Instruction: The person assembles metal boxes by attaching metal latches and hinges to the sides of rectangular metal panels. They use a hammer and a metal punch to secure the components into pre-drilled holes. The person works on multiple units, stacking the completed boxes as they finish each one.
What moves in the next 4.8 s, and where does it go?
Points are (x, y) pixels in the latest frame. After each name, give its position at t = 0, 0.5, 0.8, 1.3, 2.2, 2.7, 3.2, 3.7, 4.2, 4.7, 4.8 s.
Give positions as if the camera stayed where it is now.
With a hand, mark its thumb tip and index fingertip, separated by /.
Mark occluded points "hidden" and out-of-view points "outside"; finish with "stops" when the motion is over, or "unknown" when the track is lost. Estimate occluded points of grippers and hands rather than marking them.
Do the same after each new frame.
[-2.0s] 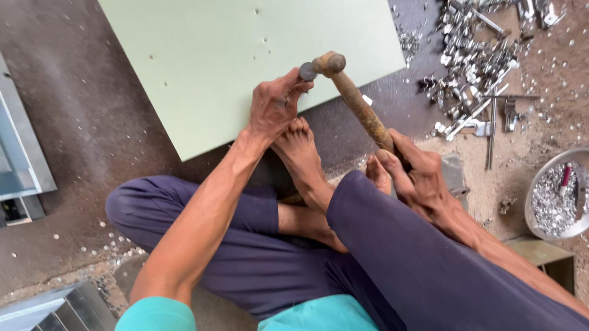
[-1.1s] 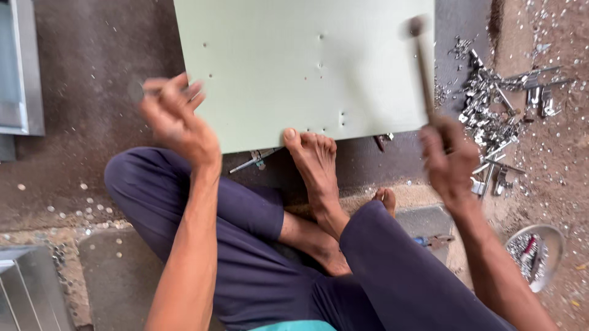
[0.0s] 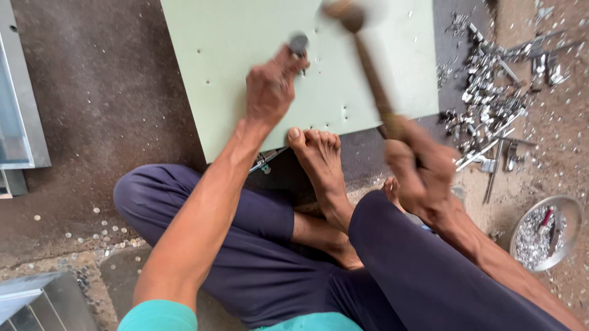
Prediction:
wooden-handled hammer: (374, 83) (428, 70) (388, 86) (407, 165) (412, 172) stops
metal punch: (299, 49) (322, 51) (325, 46) (269, 81) hidden hidden hidden hidden hidden hidden hidden
small shiny latch bracket: hidden hidden hidden hidden hidden (269, 161) (267, 152) (311, 116) (299, 127) (303, 136) (304, 138)
left hand: (302, 57)/(301, 50) (324, 61)/(321, 51) (323, 59)/(322, 48) (283, 99)/(286, 103) (279, 160)/(256, 122) (271, 171)/(269, 154) (267, 162)/(268, 152) (313, 136)/(311, 118) (304, 148)/(300, 132) (294, 155)/(296, 141) (296, 151)/(299, 138)
right hand: (402, 140)/(392, 141) (432, 143)/(419, 129) (418, 143)/(406, 128) (422, 196)/(421, 179) (429, 97)/(428, 88) (438, 61)/(443, 56) (451, 44)/(450, 44) (337, 131)/(337, 127) (316, 139)/(317, 128) (310, 135)/(307, 129) (310, 130)/(309, 120)

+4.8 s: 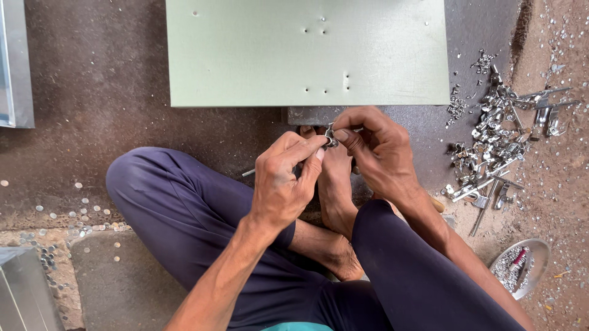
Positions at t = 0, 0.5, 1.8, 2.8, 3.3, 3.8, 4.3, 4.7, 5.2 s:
wooden-handled hammer: (436, 204) (436, 204) (436, 204) (436, 204) (436, 204) (436, 204) (361, 120) (395, 112) (403, 114)
pale green metal box panel: (307, 48) (307, 48) (350, 25) outside (263, 2) (274, 17) (276, 37) (275, 42) (274, 34)
small shiny latch bracket: (330, 136) (318, 81) hidden hidden hidden hidden hidden hidden hidden
steel anvil block: (319, 115) (319, 115) hidden (333, 31) hidden hidden hidden hidden hidden
left hand: (321, 148)/(326, 136) (306, 79)/(307, 73) (319, 115)/(326, 108) outside (301, 99)/(302, 99) (300, 100)/(293, 91) (296, 99)/(286, 88) (296, 101)/(286, 90) (291, 98)/(278, 83)
right hand: (336, 130)/(338, 119) (334, 82)/(338, 76) (402, 86)/(397, 97) (306, 44)/(342, 31) (390, 81)/(391, 77) (411, 186)/(427, 169) (379, 168)/(373, 169) (393, 156)/(386, 161) (293, 150)/(284, 136)

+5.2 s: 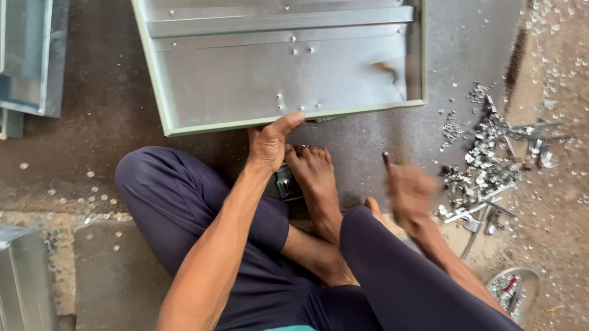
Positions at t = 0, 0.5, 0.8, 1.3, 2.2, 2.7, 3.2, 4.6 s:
wooden-handled hammer: (398, 129) (477, 45) (462, 45) (428, 124) (444, 155) (490, 175) stops
pale green metal box panel: (285, 51) (305, 42) (326, 36) (337, 51) (330, 29) (349, 25) stops
small shiny latch bracket: (411, 159) (411, 159) (411, 159) (411, 159) (426, 167) (434, 172) (411, 142) (402, 129)
left hand: (297, 109)/(285, 94) (296, 98)/(296, 100) (338, 104)/(330, 100) (323, 108)/(310, 93) (316, 99)/(304, 96) (425, 163)/(430, 162) (400, 149)/(403, 132) (393, 137)/(393, 132)
right hand: (295, 157)/(287, 143) (413, 113)/(428, 122) (394, 102)/(414, 105) (393, 174)/(384, 182) (419, 184)/(421, 193) (468, 168)/(470, 166) (484, 111)/(487, 110) (450, 112)/(451, 109)

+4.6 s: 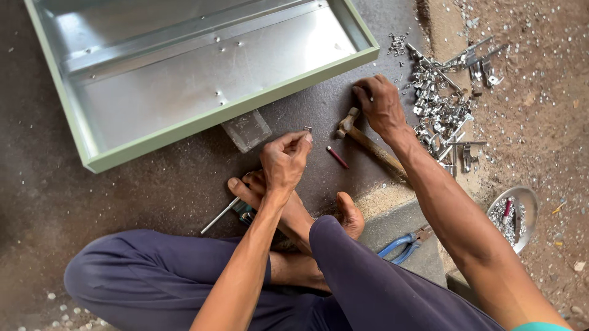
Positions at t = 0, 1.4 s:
small shiny latch bracket: (307, 131) (305, 146)
left hand: (307, 139)/(306, 133) (298, 151)/(299, 140)
right hand: (355, 87)/(355, 84) (313, 144)/(310, 136)

